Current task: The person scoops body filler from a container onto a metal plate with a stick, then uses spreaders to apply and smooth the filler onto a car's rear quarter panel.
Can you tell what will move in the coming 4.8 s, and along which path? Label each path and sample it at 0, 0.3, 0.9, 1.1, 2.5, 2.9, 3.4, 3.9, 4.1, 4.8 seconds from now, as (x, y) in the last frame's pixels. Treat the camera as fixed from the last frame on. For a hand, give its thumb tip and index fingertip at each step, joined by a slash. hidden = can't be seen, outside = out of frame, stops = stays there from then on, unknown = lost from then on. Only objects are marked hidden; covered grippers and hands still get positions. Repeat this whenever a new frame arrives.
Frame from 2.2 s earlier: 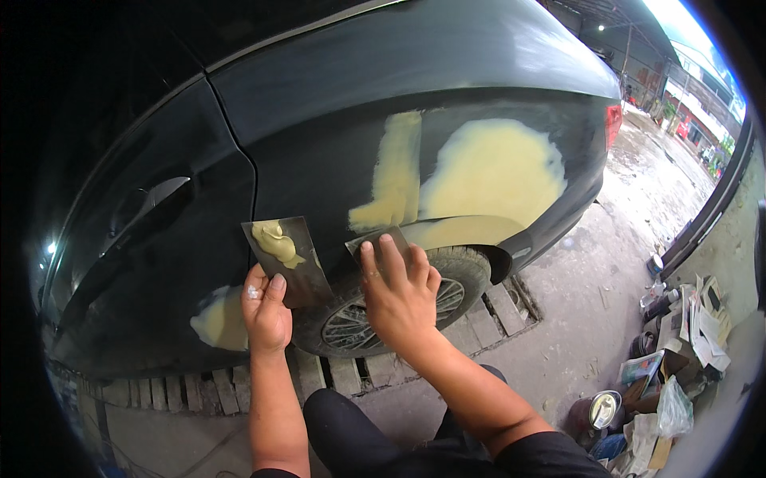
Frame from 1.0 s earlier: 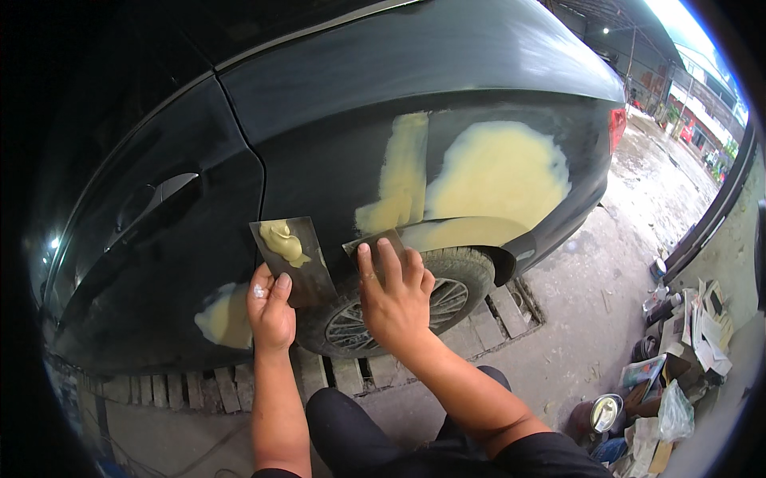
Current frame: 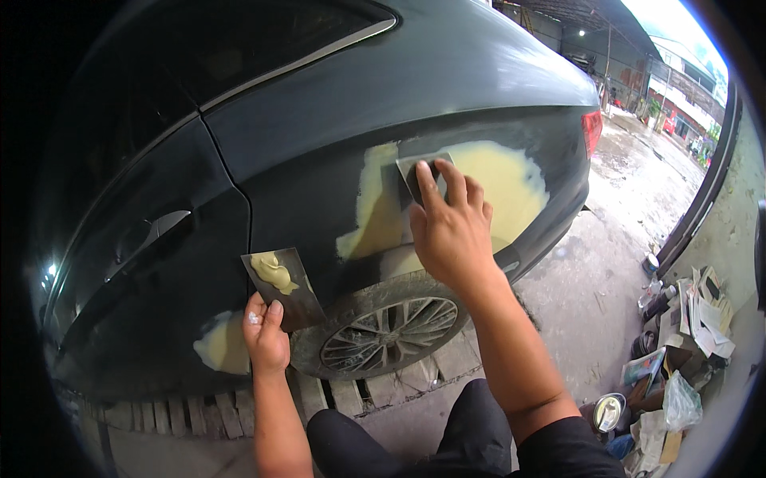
metal plate with yellow filler: (284, 289) (284, 290) (284, 291) hidden (345, 278) (285, 252) stops
thin metal spreader: (427, 179) (415, 159) (408, 171) (404, 159) (391, 289) (438, 167) (419, 159) (416, 161) (403, 161) (409, 159)
right hand: (421, 212)/(427, 167) (410, 191)/(414, 149) (407, 201)/(404, 161) (406, 192)/(407, 151) (404, 330)/(389, 295) (439, 197)/(437, 158) (418, 190)/(418, 154) (414, 193)/(412, 154) (401, 193)/(400, 156) (408, 188)/(409, 153)

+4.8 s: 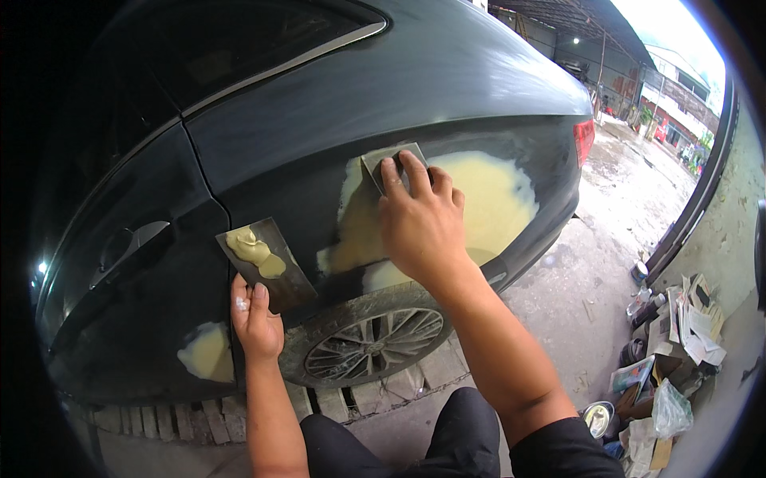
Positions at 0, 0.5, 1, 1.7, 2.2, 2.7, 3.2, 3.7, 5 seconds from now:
metal plate with yellow filler: (267, 265) (266, 263) (265, 264) (324, 281) (272, 266) (278, 271) (277, 274) (276, 271) (273, 292)
thin metal spreader: (395, 170) (400, 221) (399, 266) (378, 319) (408, 163) (384, 208) (388, 210) (391, 281) (412, 268)
left hand: (259, 286)/(256, 259) (258, 286)/(256, 258) (257, 286)/(256, 259) (314, 311)/(312, 284) (265, 290)/(258, 262) (273, 296)/(267, 268) (273, 298)/(268, 271) (270, 294)/(266, 268) (268, 315)/(265, 289)
right hand: (393, 200)/(395, 163) (396, 253)/(397, 215) (395, 294)/(395, 260) (389, 364)/(376, 326) (401, 199)/(404, 156) (381, 241)/(380, 202) (387, 243)/(387, 203) (386, 306)/(385, 276) (405, 294)/(410, 258)

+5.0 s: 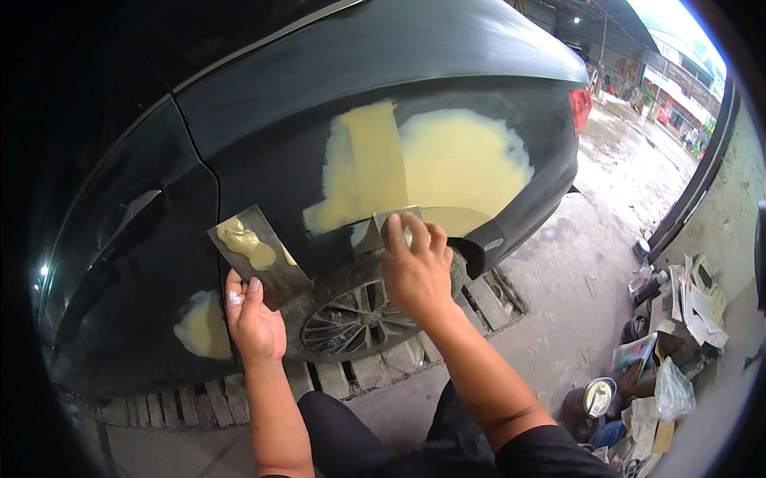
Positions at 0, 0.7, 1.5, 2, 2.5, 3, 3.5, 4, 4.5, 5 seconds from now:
metal plate with yellow filler: (260, 258) (331, 287) (266, 285) (256, 264) (257, 266) (255, 266) (255, 268) (253, 267) (254, 265) (334, 292)
thin metal spreader: (400, 231) (409, 279) (464, 160) (421, 118) (409, 120) (412, 124) (410, 132) (416, 184) (418, 226) (388, 300)
left hand: (254, 281)/(252, 256) (324, 313)/(320, 282) (259, 308)/(255, 280) (248, 286)/(245, 258) (251, 286)/(248, 260) (251, 288)/(247, 260) (249, 290)/(246, 263) (246, 289)/(243, 265) (248, 287)/(244, 261) (323, 318)/(317, 281)
right hand: (394, 257)/(397, 220) (416, 318)/(412, 283) (463, 184)/(466, 156) (419, 144)/(421, 112) (405, 145)/(408, 114) (410, 151)/(411, 120) (408, 160)/(408, 130) (412, 214)/(414, 181) (411, 252)/(415, 222) (403, 326)/(391, 296)

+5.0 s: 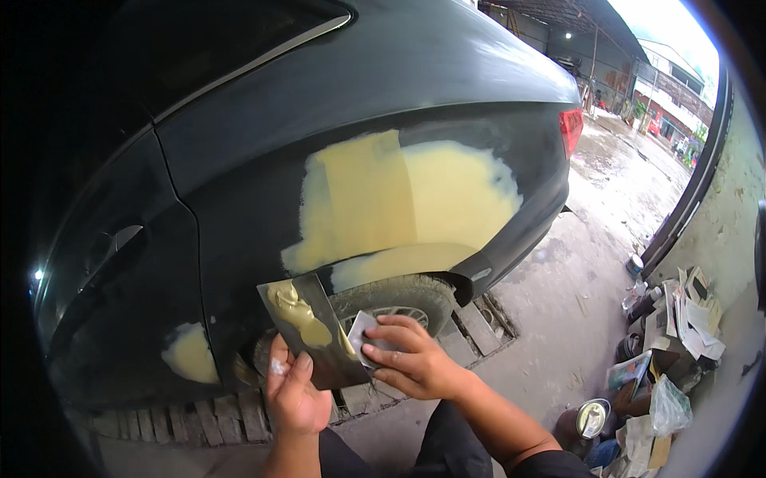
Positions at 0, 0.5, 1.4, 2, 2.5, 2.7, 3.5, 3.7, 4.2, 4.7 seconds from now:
metal plate with yellow filler: (314, 331) (320, 360) (305, 371) (299, 374) (308, 372) (308, 374) (336, 349) (351, 343) (431, 341) (400, 368)
thin metal spreader: (369, 338) (382, 150) (361, 174) (390, 244) (394, 255) (400, 263) (457, 332) (433, 376) (450, 364) (419, 335)
left hand: (302, 357)/(297, 319) (310, 380)/(303, 347) (298, 391)/(291, 361) (295, 394)/(290, 363) (301, 390)/(297, 360) (302, 392)/(296, 362) (333, 374)/(319, 341) (353, 370)/(338, 335) (417, 374)/(419, 351) (379, 370)/(381, 347)
right hand: (384, 363)/(371, 335) (379, 184)/(386, 144) (357, 209)/(359, 167) (389, 269)/(391, 231) (388, 279)/(392, 245) (397, 287)/(404, 253) (470, 325)/(448, 307) (446, 376)/(433, 353) (457, 358)/(455, 329) (459, 358)/(430, 342)

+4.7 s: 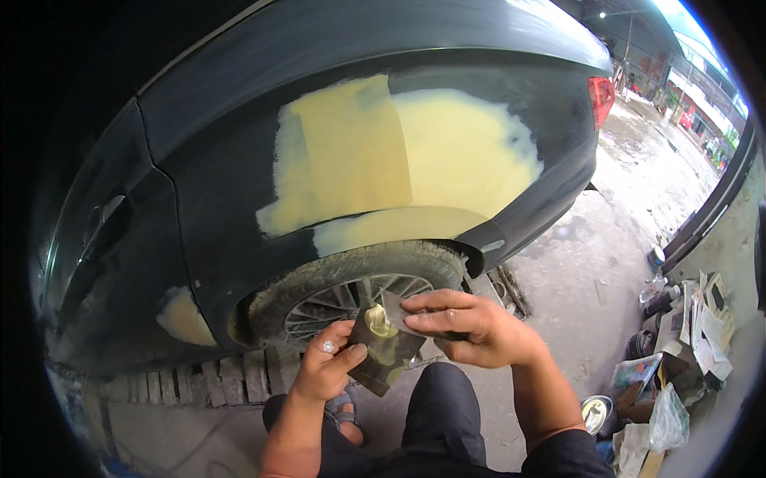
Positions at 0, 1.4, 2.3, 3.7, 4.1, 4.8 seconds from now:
metal plate with yellow filler: (383, 347) (370, 360) (372, 362) (382, 360) stops
thin metal spreader: (403, 313) (433, 96) (421, 92) (418, 97) (409, 102) (417, 185)
left hand: (360, 347)/(365, 322) (360, 365)/(365, 352) (361, 366)/(365, 352) (370, 366)/(374, 352) (371, 365)/(375, 351) (372, 362)/(378, 347)
right hand: (448, 344)/(413, 324) (438, 132)/(434, 87) (421, 136)/(415, 87) (420, 142)/(416, 91) (414, 144)/(408, 96) (419, 232)/(411, 180)

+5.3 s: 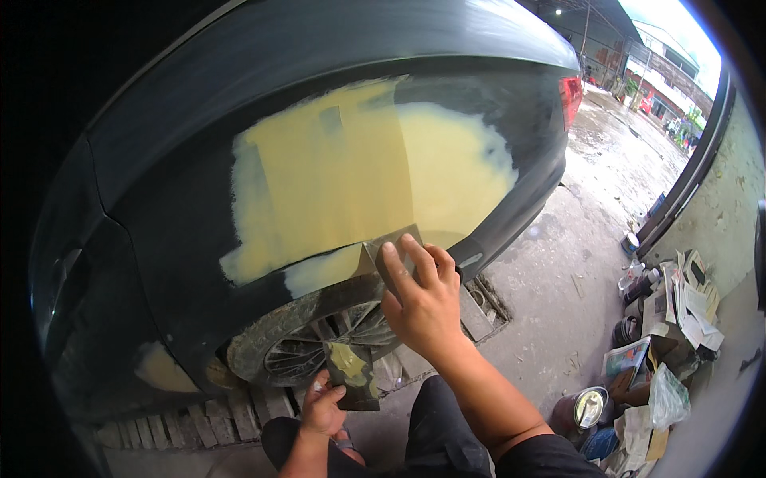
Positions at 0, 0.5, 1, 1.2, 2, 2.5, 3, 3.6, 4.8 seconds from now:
metal plate with yellow filler: (352, 375) (309, 335) (307, 367) (306, 371) (309, 368) (313, 372) (309, 361) (313, 327) (312, 343)
thin metal spreader: (396, 255) (380, 362) (385, 109) (350, 127) (346, 174) (401, 100) (375, 233) (419, 322) (451, 216)
left hand: (342, 390)/(342, 365) (309, 372)/(293, 324) (302, 393)/(286, 350) (304, 399)/(291, 354) (305, 396)/(292, 352) (309, 397)/(296, 352) (307, 388)/(293, 344) (313, 360)/(291, 311) (311, 367)/(299, 335)
right hand: (393, 295)/(387, 248) (391, 396)/(364, 362) (389, 159)/(388, 94) (358, 180)/(354, 116) (345, 224)/(342, 160) (398, 150)/(404, 90) (379, 276)/(373, 219) (426, 361)/(415, 320) (449, 259)/(455, 213)

